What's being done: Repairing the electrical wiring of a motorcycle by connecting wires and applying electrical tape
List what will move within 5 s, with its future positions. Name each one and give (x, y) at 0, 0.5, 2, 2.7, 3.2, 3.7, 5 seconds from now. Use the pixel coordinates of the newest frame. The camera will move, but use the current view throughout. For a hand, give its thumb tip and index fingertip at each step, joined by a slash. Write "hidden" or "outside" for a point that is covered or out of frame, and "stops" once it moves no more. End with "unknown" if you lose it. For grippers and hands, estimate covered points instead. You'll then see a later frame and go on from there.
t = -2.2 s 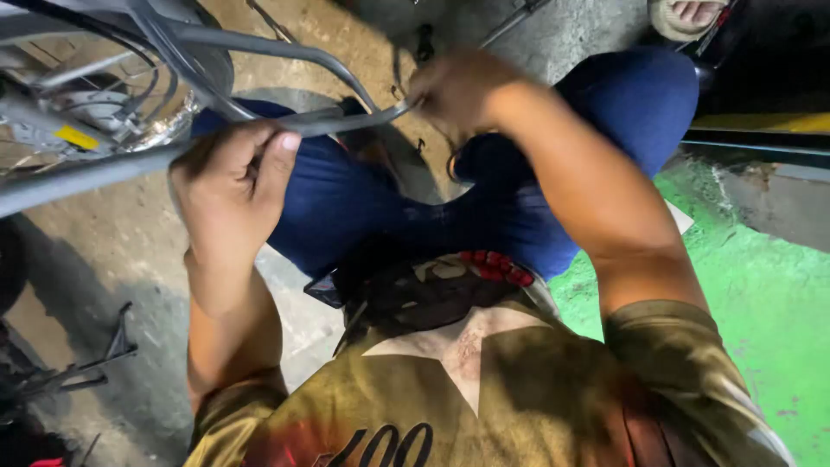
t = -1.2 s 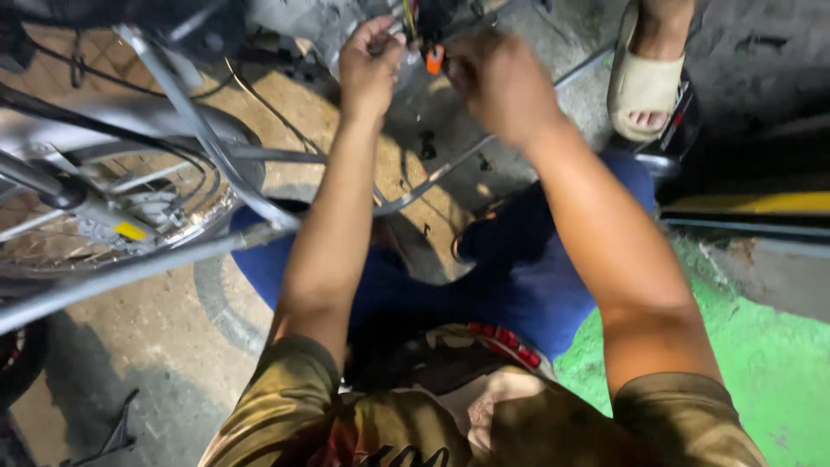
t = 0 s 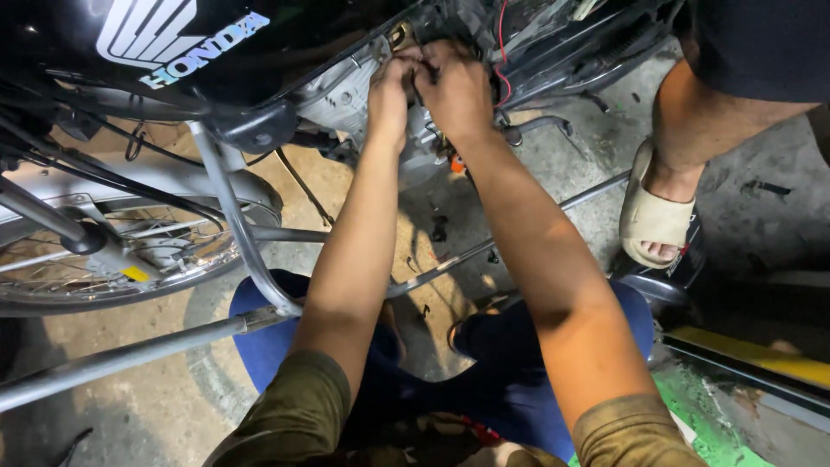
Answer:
bundle of red, blue and yellow wires: (425, 78) (429, 94) (432, 99) (430, 101) (430, 100) (431, 104) (437, 102)
left hand: (402, 66)/(423, 56) (421, 65)/(427, 52) (432, 64)/(433, 49) (429, 68)/(431, 49) (430, 67)/(431, 51) (425, 72)/(430, 53) (425, 81)/(416, 63)
right hand: (424, 69)/(430, 57) (436, 59)/(430, 50) (458, 50)/(444, 31) (433, 59)/(443, 52) (444, 66)/(438, 44) (429, 65)/(441, 52) (500, 160)/(510, 152)

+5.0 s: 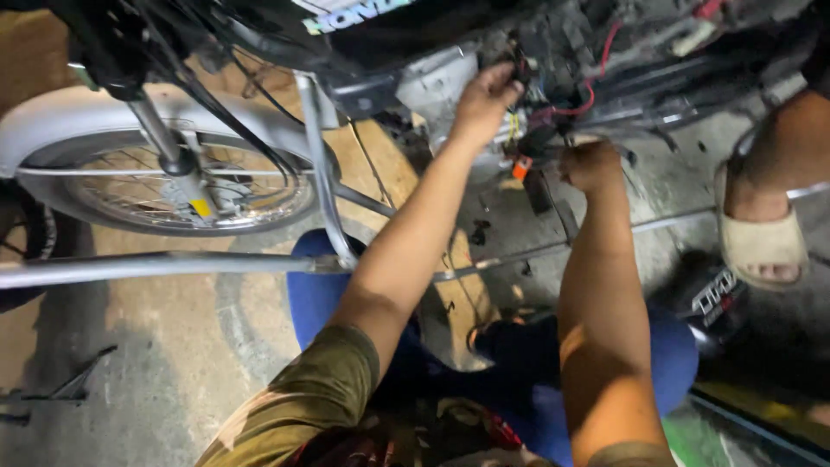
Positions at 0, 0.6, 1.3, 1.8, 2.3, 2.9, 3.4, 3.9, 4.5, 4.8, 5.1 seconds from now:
bundle of red, blue and yellow wires: (525, 106) (530, 111) (536, 123) (545, 126) (547, 132) (553, 136) (549, 150) (545, 153) (542, 143) (547, 145) (552, 143)
left hand: (521, 84)/(514, 66) (536, 53)/(535, 68) (530, 59)/(519, 92) (536, 132)/(535, 118) (544, 138)/(545, 134) (532, 144)/(531, 113) (525, 141)/(527, 130) (516, 149)/(518, 140) (510, 163)/(507, 135) (569, 187)/(557, 154) (556, 169)/(555, 153)
right hand: (566, 177)/(577, 172) (546, 120)/(555, 100) (552, 129)/(551, 111) (549, 127)/(545, 117) (574, 144)/(553, 136) (559, 142)/(572, 132) (569, 162)/(575, 143) (573, 158)/(575, 143) (584, 158)/(577, 146) (579, 166)/(582, 144) (573, 155)/(583, 140)

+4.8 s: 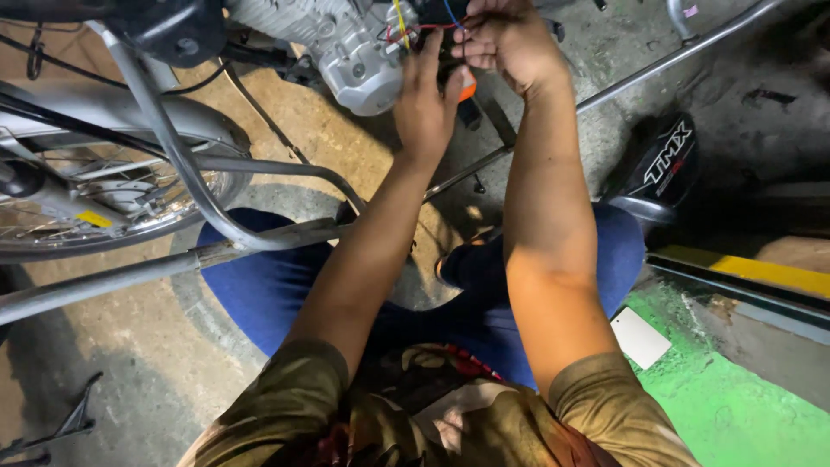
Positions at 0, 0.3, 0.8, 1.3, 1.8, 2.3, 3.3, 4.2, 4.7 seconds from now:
bundle of red, blue and yellow wires: (428, 26) (432, 21) (425, 20) (436, 10) (417, 31) (416, 34) (417, 37) (419, 36) (420, 30)
left hand: (462, 71)/(437, 33) (444, 53)/(439, 33) (450, 51)/(439, 30) (444, 52)/(437, 32) (441, 56)/(431, 42) (441, 58)/(431, 44) (434, 62)/(427, 50) (434, 70)/(418, 55) (428, 68)/(413, 53)
right hand: (471, 41)/(467, 13) (460, 30)/(468, 7) (446, 38)/(444, 22) (438, 100)/(451, 88) (444, 63)/(432, 42) (440, 53)/(433, 48) (432, 65)/(443, 68) (432, 68)/(431, 65) (430, 75)/(438, 67)

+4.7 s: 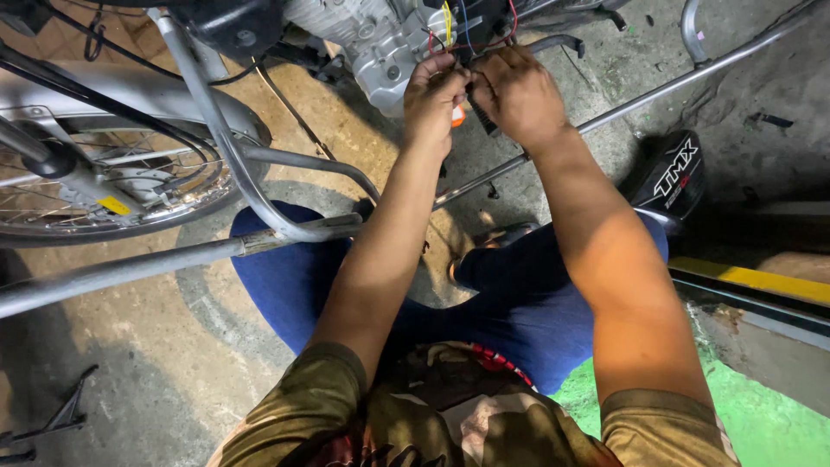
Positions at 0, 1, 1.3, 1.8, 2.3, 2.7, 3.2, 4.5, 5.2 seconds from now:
bundle of red, blue and yellow wires: (464, 36) (451, 21) (451, 24) (453, 22) (462, 26) (462, 26) (462, 26) (472, 18) (473, 14)
left hand: (464, 73)/(450, 59) (459, 68)/(444, 54) (462, 67)/(449, 51) (470, 87)/(465, 59) (472, 74)/(467, 67) (466, 76)/(462, 66) (463, 66)/(461, 63) (476, 48)/(479, 29) (480, 34)/(487, 31)
right hand: (473, 79)/(480, 72) (461, 84)/(465, 74) (460, 80)/(468, 72) (470, 72)/(482, 77) (497, 37)/(510, 57) (530, 10)/(523, 44) (529, 11)/(520, 44) (488, 39)/(483, 37) (496, 34)/(487, 43)

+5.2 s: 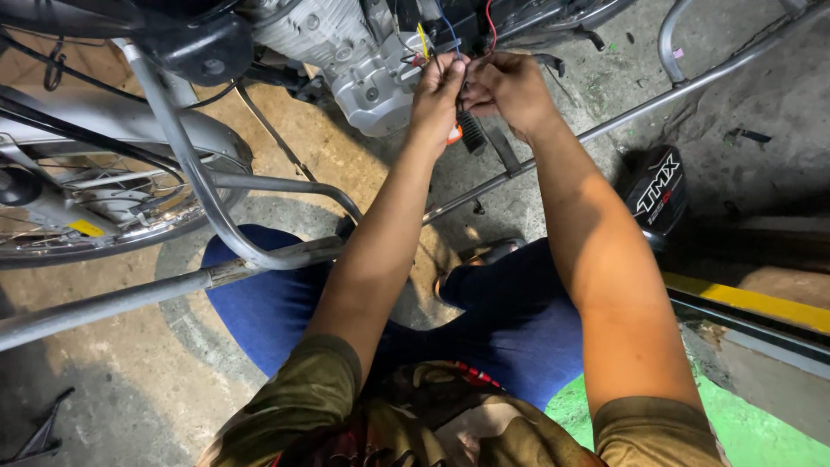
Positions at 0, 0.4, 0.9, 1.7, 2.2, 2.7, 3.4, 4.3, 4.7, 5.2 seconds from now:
right hand: (474, 66)/(466, 74) (493, 59)/(486, 81) (480, 67)/(481, 81) (475, 75)/(475, 64) (486, 63)/(482, 82) (485, 81)/(476, 57) (472, 74)/(481, 64) (480, 70)/(481, 67) (477, 74)/(479, 68) (490, 66)/(483, 81)

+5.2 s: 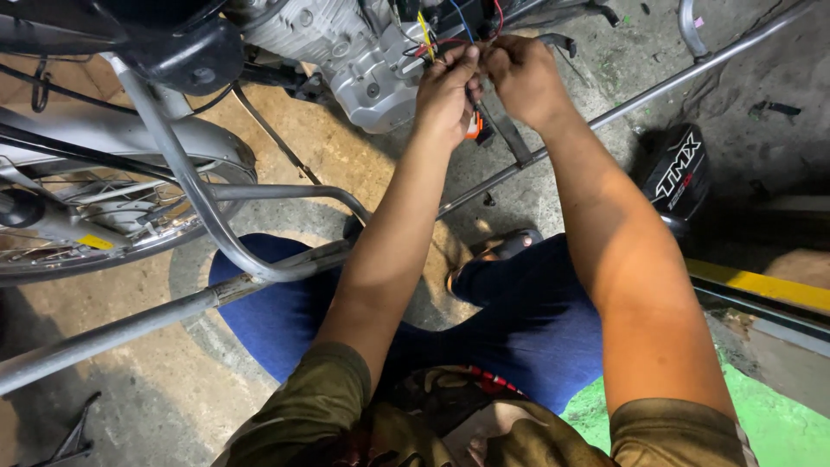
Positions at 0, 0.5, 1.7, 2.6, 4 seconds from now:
thin black wire: (477, 58) (476, 67) (481, 74) (457, 67) (451, 72)
left hand: (476, 49)/(476, 48) (454, 77)/(460, 54) (462, 81)/(462, 65) (422, 51)/(396, 58) (385, 56)/(383, 51)
right hand: (494, 52)/(487, 68) (498, 44)/(496, 55) (497, 41)/(494, 50) (484, 60)/(487, 56) (504, 49)/(500, 38)

